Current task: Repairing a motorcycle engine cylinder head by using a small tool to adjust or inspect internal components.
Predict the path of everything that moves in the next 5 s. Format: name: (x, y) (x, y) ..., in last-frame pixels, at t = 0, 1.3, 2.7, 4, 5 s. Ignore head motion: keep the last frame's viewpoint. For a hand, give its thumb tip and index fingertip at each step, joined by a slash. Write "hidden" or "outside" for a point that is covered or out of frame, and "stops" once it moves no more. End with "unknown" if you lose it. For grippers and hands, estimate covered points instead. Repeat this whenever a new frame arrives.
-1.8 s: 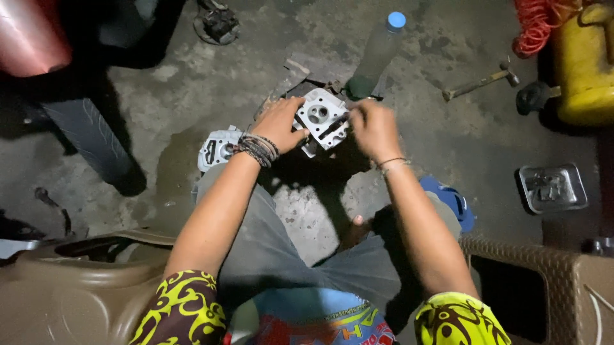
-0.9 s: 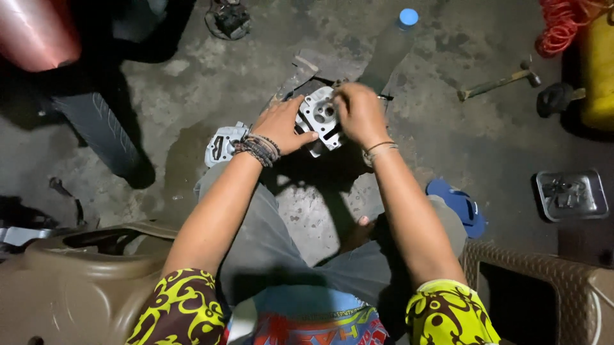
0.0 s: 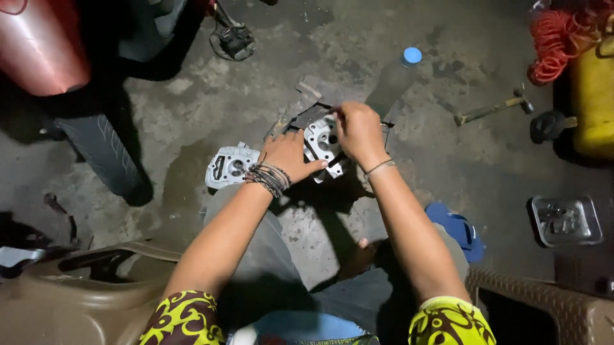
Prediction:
small metal wire brush tool: (334, 115) (350, 119) (348, 122) (345, 123) (340, 122)
left hand: (325, 160)/(299, 132) (336, 171)/(319, 118) (329, 165)/(314, 106) (310, 155)/(312, 106) (309, 158)/(311, 109)
right hand: (337, 119)/(341, 120) (359, 133)/(353, 124) (355, 129)/(351, 125) (349, 131)/(355, 133) (346, 129)/(355, 134)

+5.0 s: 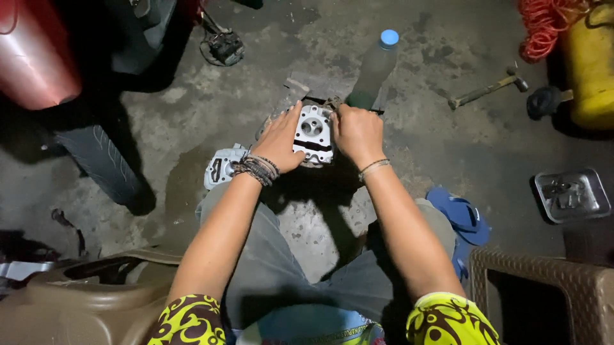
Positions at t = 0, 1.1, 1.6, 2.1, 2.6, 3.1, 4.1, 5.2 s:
small metal wire brush tool: (330, 113) (330, 110) (328, 111) (327, 114) (328, 113) (339, 110) (347, 118) (316, 124)
left hand: (301, 151)/(298, 102) (303, 151)/(300, 106) (302, 152)/(301, 106) (302, 151)/(300, 106) (303, 152)/(300, 107) (304, 151)/(300, 107) (310, 153)/(301, 110) (312, 153)/(292, 114)
right hand: (336, 119)/(346, 124) (335, 114)/(343, 118) (332, 117)/(338, 121) (332, 120)/(338, 123) (332, 119)/(336, 121) (344, 111)/(347, 114) (352, 121)/(356, 119) (325, 130)/(325, 122)

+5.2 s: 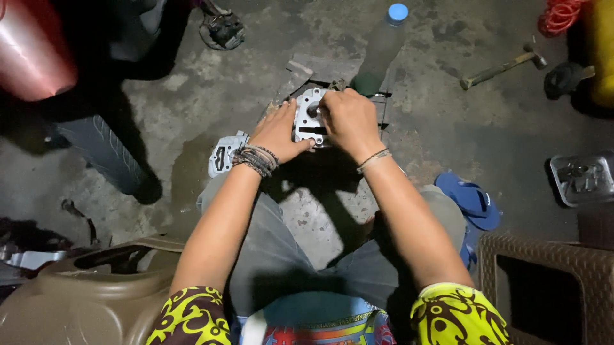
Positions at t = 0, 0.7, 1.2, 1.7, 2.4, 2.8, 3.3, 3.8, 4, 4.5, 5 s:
small metal wire brush tool: (318, 109) (323, 110) (321, 109) (326, 100) (319, 110) (324, 111) (323, 110) (323, 109) (318, 108) (316, 109) (325, 98)
right hand: (327, 115)/(327, 107) (328, 120)/(333, 112) (328, 119)/(333, 113) (336, 116)/(337, 104) (328, 123)/(329, 114) (334, 116)/(333, 109) (330, 122)/(332, 115) (334, 118)/(334, 111) (327, 109)/(323, 104) (329, 113)/(325, 107) (335, 106)/(331, 93)

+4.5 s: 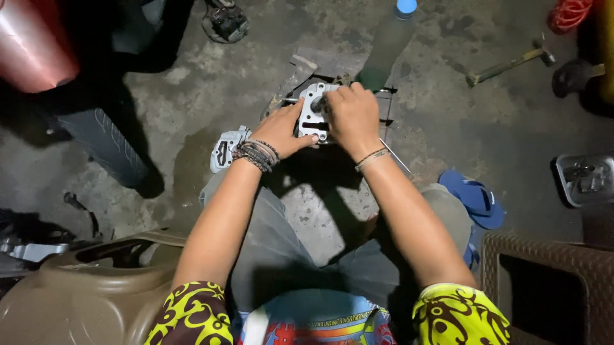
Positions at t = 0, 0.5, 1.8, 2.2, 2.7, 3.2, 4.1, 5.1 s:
small metal wire brush tool: (320, 103) (330, 92) (344, 88) (334, 96) (324, 101) (334, 94) (324, 103) (320, 104)
right hand: (333, 107)/(330, 101) (339, 100)/(336, 86) (358, 89)/(356, 84) (350, 99)/(343, 92) (336, 107)/(332, 98) (349, 96)/(341, 90) (339, 111)/(328, 102) (336, 110)/(321, 103)

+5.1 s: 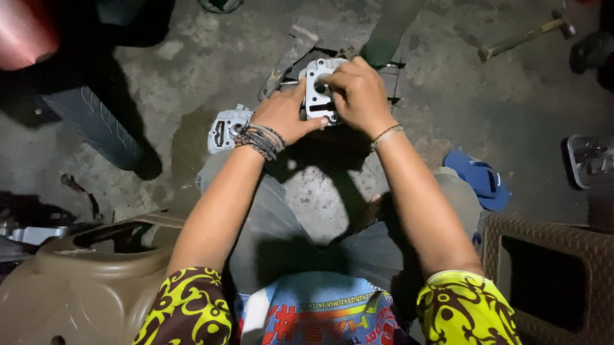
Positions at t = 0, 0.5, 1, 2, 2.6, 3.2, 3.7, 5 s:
silver cylinder head: (322, 91) (319, 94) (319, 94) (320, 94) (325, 94) (322, 96) (325, 95) (331, 100)
small metal wire brush tool: (322, 83) (323, 87) (325, 86) (328, 77) (354, 59) (328, 84) (353, 61) hidden
left hand: (322, 123)/(301, 76) (306, 117)/(302, 75) (305, 116)/(303, 72) (304, 116)/(302, 73) (304, 117)/(301, 74) (304, 117)/(302, 74) (304, 117)/(302, 75) (325, 130)/(314, 81)
right hand: (340, 90)/(323, 82) (337, 94)/(323, 91) (339, 92)/(327, 86) (344, 89)/(329, 70) (363, 62)/(355, 49) (344, 88)/(334, 81) (366, 73)/(354, 56) (337, 84)/(356, 87)

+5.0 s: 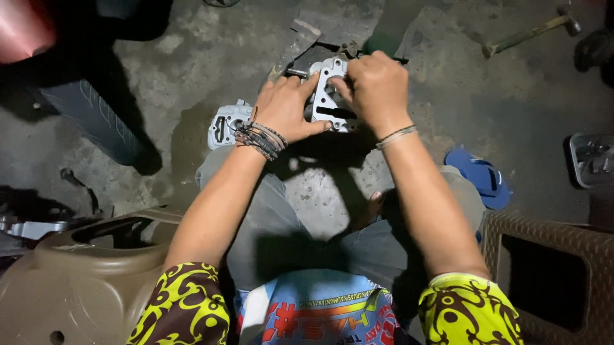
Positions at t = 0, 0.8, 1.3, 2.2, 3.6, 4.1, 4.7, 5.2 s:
silver cylinder head: (332, 94) (327, 93) (334, 93) (369, 92) (389, 112) (384, 117) (381, 104) (338, 81)
small metal wire brush tool: hidden (405, 56) (393, 81) hidden (431, 53) (432, 51) (404, 65) (398, 66)
left hand: (325, 125)/(315, 74) (312, 122)/(301, 74) (323, 131)/(335, 56) (372, 147)/(343, 47) (397, 189)/(375, 68) (385, 194)/(365, 79) (386, 165)/(367, 59) (347, 126)/(321, 34)
right hand: (338, 78)/(358, 81) (415, 68)/(406, 52) (392, 88)/(395, 72) (423, 73)/(399, 49) (475, 95)/(439, 50) (472, 106)/(437, 51) (432, 83)/(407, 63) (394, 75)/(398, 58)

